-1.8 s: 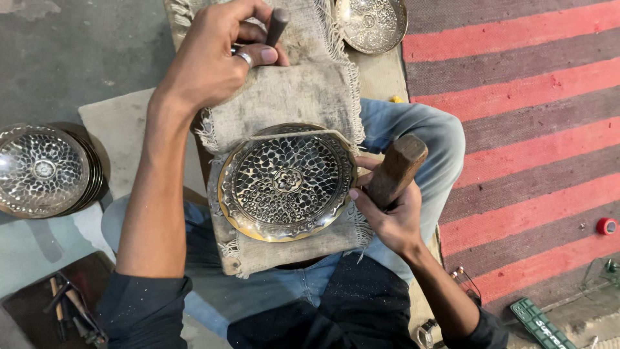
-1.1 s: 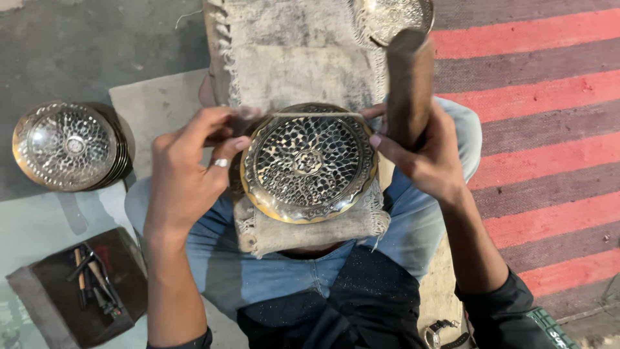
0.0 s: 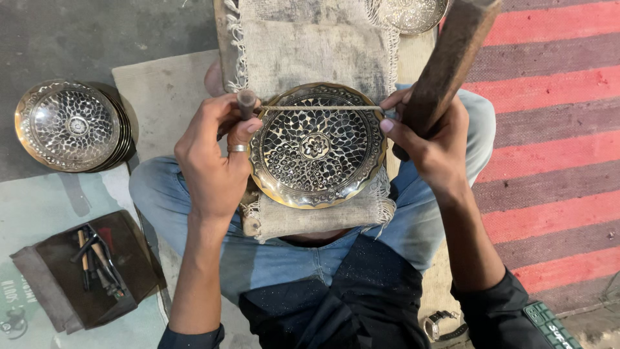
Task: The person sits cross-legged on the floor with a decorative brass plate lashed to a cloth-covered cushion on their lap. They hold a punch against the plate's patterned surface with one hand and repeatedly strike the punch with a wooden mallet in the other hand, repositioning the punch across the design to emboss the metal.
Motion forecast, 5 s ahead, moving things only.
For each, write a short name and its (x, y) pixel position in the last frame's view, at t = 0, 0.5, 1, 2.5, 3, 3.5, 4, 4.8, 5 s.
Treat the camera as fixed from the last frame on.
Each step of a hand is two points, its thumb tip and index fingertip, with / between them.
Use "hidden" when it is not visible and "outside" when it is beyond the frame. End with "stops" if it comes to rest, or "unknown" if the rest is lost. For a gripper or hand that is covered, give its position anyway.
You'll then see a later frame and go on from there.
wooden mallet: (447, 70) (529, 157) (512, 187) (451, 90) (446, 103) (413, 112) (415, 110) (538, 86) (539, 114)
metal punch: (246, 104) (222, 158) (320, 141) (332, 152) (332, 156) (333, 158) (334, 159) (307, 164) (352, 146)
left hand: (258, 111)/(242, 94) (256, 162)/(218, 146) (331, 149)/(328, 130) (323, 160)/(330, 135) (320, 163)/(325, 140) (319, 165)/(326, 148) (318, 162)/(323, 142) (322, 161)/(323, 137) (339, 158)/(360, 130)
right hand: (381, 125)/(402, 111) (481, 148)/(503, 147) (441, 182)/(468, 165) (512, 86)/(507, 71) (479, 84)/(476, 73) (478, 87)/(462, 77) (485, 87)/(457, 85) (488, 115)/(512, 78) (495, 139)/(521, 103)

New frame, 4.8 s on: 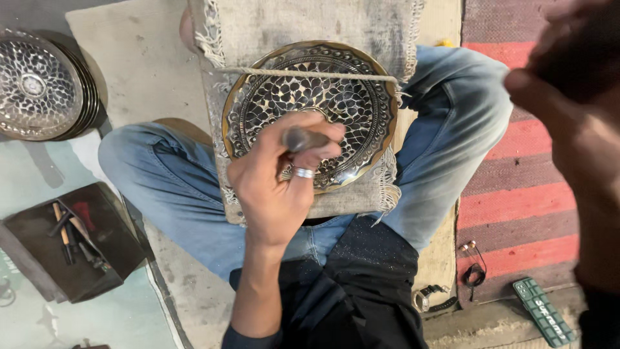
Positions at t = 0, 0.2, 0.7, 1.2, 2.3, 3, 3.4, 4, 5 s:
wooden mallet: (581, 53) (572, 87) (571, 81) (568, 72) (561, 74) (550, 71) (462, 100) (444, 111) (571, 121)
metal punch: (303, 140) (354, 119) (369, 130) (370, 125) (369, 130) (371, 133) (371, 132) (369, 129) (374, 139)
left hand: (320, 135)/(322, 110) (340, 131)/(366, 101) (333, 132)/(363, 111) (333, 129)/(362, 108) (336, 129)/(363, 110) (335, 134)/(362, 116) (332, 131)/(363, 111) (332, 130)/(361, 117) (343, 133)/(373, 121)
right hand: (513, 86)/(551, 42) (516, 114)/(554, 72) (509, 109)/(531, 79) (494, 113)/(536, 86) (491, 99)/(502, 91) (481, 106)/(492, 101) (480, 106)/(480, 95) (487, 112)/(482, 98) (491, 139)/(549, 114)

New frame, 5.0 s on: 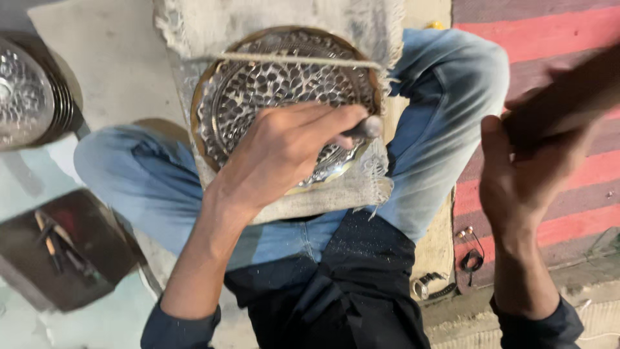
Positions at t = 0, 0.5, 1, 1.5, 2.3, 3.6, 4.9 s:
wooden mallet: (567, 99) (442, 110) (544, 79) (543, 80) (543, 96) (513, 97) (543, 85)
right hand: (485, 122)/(544, 93) (476, 111)/(504, 86) (464, 115)/(484, 104) (453, 125)/(480, 100) (452, 138)/(489, 104) (469, 107)/(497, 75) (470, 110)/(476, 106)

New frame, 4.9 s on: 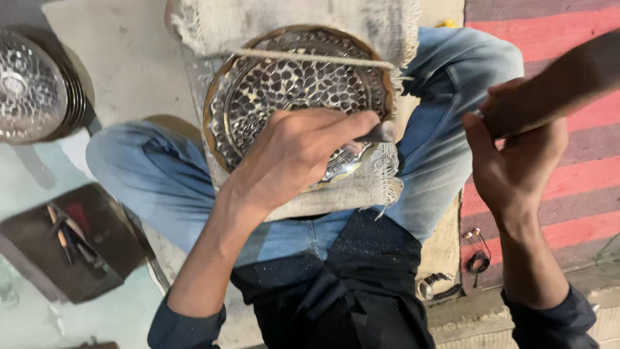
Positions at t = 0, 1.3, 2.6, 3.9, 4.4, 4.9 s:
wooden mallet: (557, 87) (549, 133) (430, 104) (558, 92) (555, 116) (488, 175)
metal punch: (378, 133) (311, 121) (340, 127) (348, 120) (357, 125) (374, 144)
left hand: (338, 129)/(371, 117) (314, 132)/(319, 111) (306, 127)/(330, 110) (308, 124)/(335, 100) (319, 131)/(351, 116) (317, 125)/(370, 129)
right hand: (480, 111)/(487, 107) (468, 137)/(478, 130) (479, 100)/(488, 95) (486, 100)/(528, 87) (492, 128)/(525, 104) (427, 198)/(448, 189)

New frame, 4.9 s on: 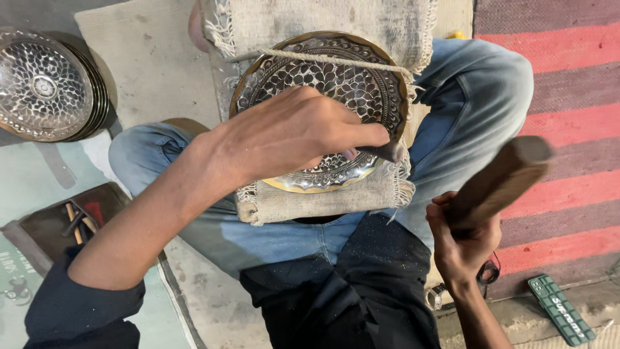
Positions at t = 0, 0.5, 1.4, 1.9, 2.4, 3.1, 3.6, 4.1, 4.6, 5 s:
wooden mallet: (497, 184) (499, 180) (464, 170) (471, 204) (539, 205) (570, 118) (493, 93) (610, 38) (441, 68) (393, 88)
metal punch: (385, 150) (388, 153) (385, 154) (385, 157) (384, 152) (326, 109) (337, 121) (287, 141) (292, 153) (302, 169)
left hand: (328, 130)/(380, 135) (341, 125)/(382, 137) (344, 123)/(382, 140) (341, 128)/(383, 141) (332, 129)/(378, 135) (318, 125)/(331, 98) (315, 127)/(330, 104) (318, 141)/(295, 131) (313, 143)/(296, 128) (312, 155)/(314, 159)
right hand: (435, 207)/(457, 198) (449, 185)/(472, 182) (447, 183)/(468, 177) (439, 190)/(455, 179) (451, 185)/(471, 178) (506, 133)/(537, 105) (501, 105)/(507, 80) (552, 71)/(571, 38) (513, 27)/outside (442, 39)/(400, 7)

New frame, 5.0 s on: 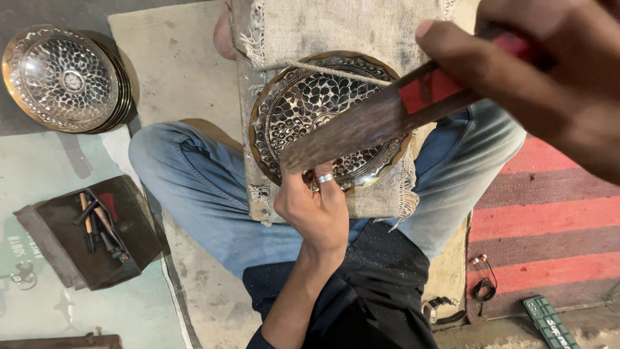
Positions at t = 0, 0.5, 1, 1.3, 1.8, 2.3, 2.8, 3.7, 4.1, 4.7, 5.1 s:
wooden mallet: (402, 105) (407, 96) (384, 94) (393, 89) (361, 96) (372, 96) (389, 101) (479, 134) (542, 105) (476, 129) (519, 122)
metal punch: (308, 175) (317, 162) (311, 174) (312, 174) (314, 157) (316, 156) (311, 168) (373, 145) stops
left hand: (319, 163)/(320, 167) (325, 153)/(325, 144) (325, 152)/(321, 142) (323, 157)/(320, 145) (317, 165)/(318, 144) (321, 168)/(318, 140) (317, 167)/(320, 140) (336, 145)/(372, 129) (333, 140)/(365, 130) stops
right hand: (451, 62)/(413, 31) (490, 42)/(473, 29) (463, 54)/(415, 12) (463, 66)/(417, 17) (490, 66)/(436, 25) (477, 42)/(442, 12) (467, 51)/(441, 29) (471, 154)/(527, 121) (482, 149)/(526, 117) (471, 131)/(487, 118) (476, 136)/(492, 106)

